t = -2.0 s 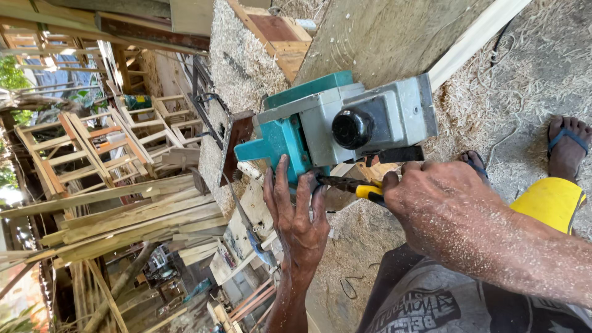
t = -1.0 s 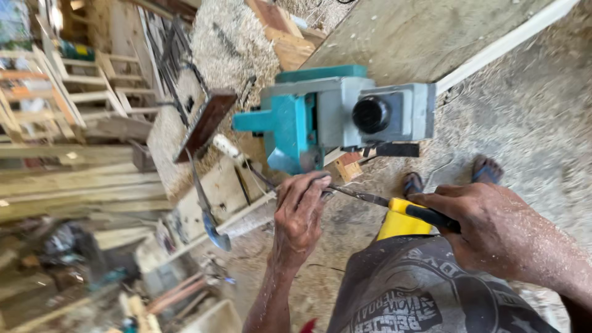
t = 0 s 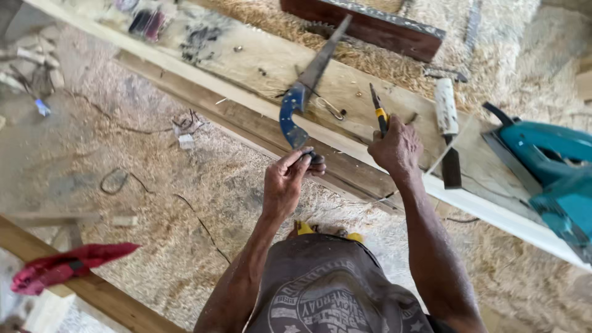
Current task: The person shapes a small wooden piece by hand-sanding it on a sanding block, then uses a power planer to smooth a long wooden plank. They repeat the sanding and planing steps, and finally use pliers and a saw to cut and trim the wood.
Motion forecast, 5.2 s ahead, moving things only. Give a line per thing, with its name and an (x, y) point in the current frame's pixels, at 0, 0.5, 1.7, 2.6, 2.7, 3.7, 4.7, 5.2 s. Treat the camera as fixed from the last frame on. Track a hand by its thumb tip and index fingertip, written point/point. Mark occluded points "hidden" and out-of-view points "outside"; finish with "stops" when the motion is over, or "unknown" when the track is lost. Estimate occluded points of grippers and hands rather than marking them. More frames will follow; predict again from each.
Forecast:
yellow-handled long-nose pliers: (380, 113) (418, 55) (418, 55) (418, 55) (418, 55) (418, 55) (418, 55) (453, 106)
small black block piece: (312, 156) (301, 99) (265, 24) outside hidden hidden (243, 42) (288, 53)
left hand: (306, 158)/(312, 148) (299, 101)/(301, 90) (127, 161)/(132, 163) (172, 11)/(177, 8) outside outside (237, 44)/(244, 41) (286, 54)/(294, 52)
right hand: (375, 136)/(388, 124) (317, 109)/(317, 99) (266, 21)/(267, 22) outside outside outside (248, 45)/(249, 47) (439, 118)/(468, 111)

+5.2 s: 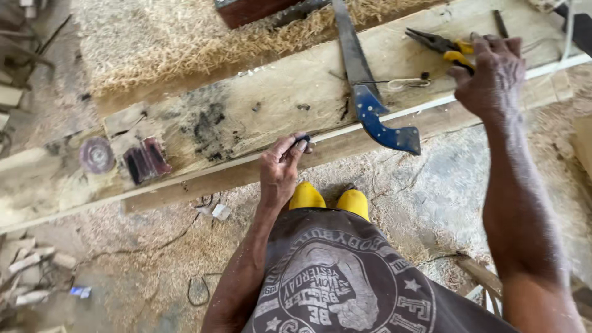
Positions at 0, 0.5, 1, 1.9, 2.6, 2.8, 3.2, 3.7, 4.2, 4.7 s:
yellow-handled long-nose pliers: (453, 52) (446, 88) (317, 178) (305, 168) (307, 169) (307, 168) (301, 164) (295, 162) (297, 163) (292, 166)
blue-handled hand saw: (364, 91) (364, 91) (364, 91) (364, 91) (364, 91) (364, 91) (364, 91) (364, 91) (365, 86) (330, 139)
small black block piece: (302, 140) (296, 134) (276, 134) (284, 138) (292, 137) (295, 137) (291, 133) (283, 129) (285, 126) (279, 127)
left hand: (303, 143)/(305, 134) (299, 141)/(297, 132) (275, 139)/(275, 132) (280, 145)/(279, 134) (278, 143)/(278, 136) (306, 173)/(304, 178) (313, 173)/(310, 162) (303, 160)/(307, 165) (305, 161)/(304, 162) (297, 162)/(303, 165)
right hand: (457, 71)/(479, 45) (440, 101)/(445, 106) (317, 191)/(323, 185) (310, 184)/(310, 165) (312, 186)/(312, 172) (310, 187)/(313, 176) (305, 195)/(324, 156) (347, 158)/(364, 131) (371, 121)/(378, 93) (333, 173)/(344, 150)

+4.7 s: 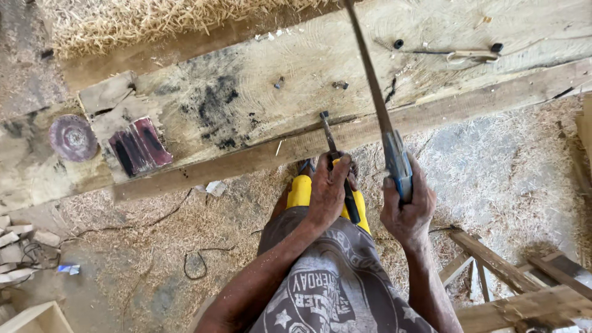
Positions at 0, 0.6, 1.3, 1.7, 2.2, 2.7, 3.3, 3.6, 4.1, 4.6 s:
yellow-handled long-nose pliers: (337, 163) (310, 177) (306, 184) (297, 186) (289, 186) (256, 137) (272, 118) hidden hidden hidden
blue-handled hand saw: (388, 137) (359, 72) (366, 83) (366, 83) (366, 83) (366, 83) (366, 83) hidden hidden hidden
small black block piece: (324, 115) (313, 128) (323, 134) (323, 138) (316, 145) (321, 137) hidden hidden hidden hidden
left hand: (346, 161)/(347, 161) (318, 181)/(321, 172) (317, 197)/(318, 174) (299, 197)/(300, 170) (285, 203)/(289, 170) (265, 140)/(250, 120) (305, 130)/(277, 117) (290, 198)/(294, 193) (224, 326)/(232, 316) outside
right hand: (391, 179)/(409, 154) (357, 119)/(348, 96) (328, 136)/(326, 130) (329, 140)/(324, 136) (323, 143)/(318, 141) (327, 138)/(321, 127) (316, 150)/(317, 149) (289, 201)/(289, 204) (229, 312)/(236, 313) outside

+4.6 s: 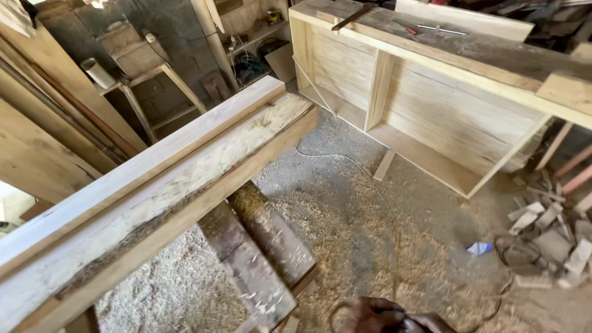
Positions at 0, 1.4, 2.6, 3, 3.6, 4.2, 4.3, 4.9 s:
small black block piece: hidden hidden hidden (241, 129) (339, 117) (262, 220) (246, 232) outside
left hand: (396, 315)/(398, 314) (299, 123)/(298, 120) (218, 145)/(217, 147) (240, 133)/(241, 135) (349, 125)/(346, 128) (275, 224)/(278, 228) (260, 244)/(262, 251) outside
right hand: (398, 309)/(397, 311) (304, 119)/(307, 125) (222, 141)/(220, 145) (238, 125)/(235, 128) (330, 108)/(330, 110) (260, 219)/(260, 224) (243, 233)/(243, 239) outside

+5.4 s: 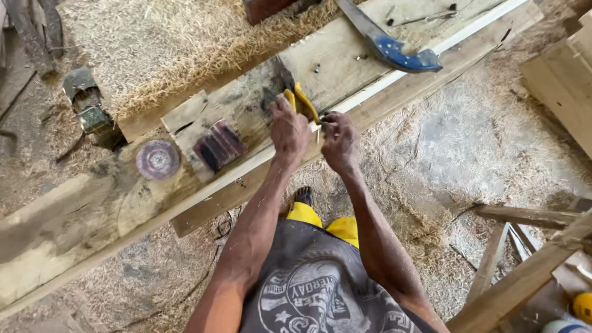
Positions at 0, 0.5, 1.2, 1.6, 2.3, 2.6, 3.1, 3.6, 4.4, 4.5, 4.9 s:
yellow-handled long-nose pliers: (292, 91) (292, 139) (276, 174) (275, 178) (269, 171) (273, 175) (274, 174) (270, 168) stops
small black block piece: (325, 118) (320, 164) hidden hidden hidden (297, 195) (269, 128) stops
left hand: (299, 123)/(277, 101) (301, 151)/(295, 151) (290, 199)/(281, 194) (290, 200)/(276, 196) (286, 189)/(272, 185) (291, 197)/(277, 189) (287, 194)/(272, 186) (285, 189)/(275, 187) (284, 198)/(268, 181) stops
right hand: (326, 129)/(326, 122) (320, 162)/(316, 162) (306, 203)/(300, 203) (304, 194)/(301, 196) (296, 185)/(293, 187) (299, 193)/(296, 195) (271, 125)/(269, 124) stops

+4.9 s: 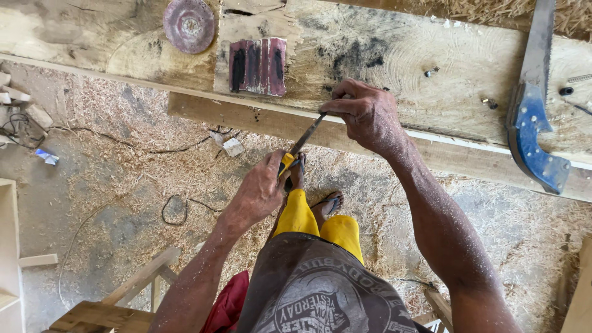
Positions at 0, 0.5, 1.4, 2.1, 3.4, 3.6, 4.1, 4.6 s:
yellow-handled long-nose pliers: (289, 159) (292, 167) (291, 168) (291, 169) (293, 172) (293, 170) (282, 167) (275, 161)
blue-handled hand saw: (530, 91) (530, 91) (530, 91) (530, 91) (530, 91) (530, 91) (521, 112) (436, 195)
small black block piece: (324, 113) (325, 123) (327, 123) (327, 122) (327, 125) (327, 126) (320, 124) (318, 124)
left hand: (283, 181)/(283, 157) (285, 184)/(285, 162) (279, 188)/(283, 168) (279, 188)/(283, 165) (282, 193)/(284, 172) (283, 192)/(284, 175) (280, 183)/(275, 164) (275, 176)/(270, 167)
right hand: (334, 105)/(322, 108) (338, 119)/(326, 118) (339, 119)/(328, 116) (340, 119)/(326, 118) (339, 121)/(322, 118) (389, 103)/(378, 95) (487, 176)/(539, 147) (452, 233)/(453, 215)

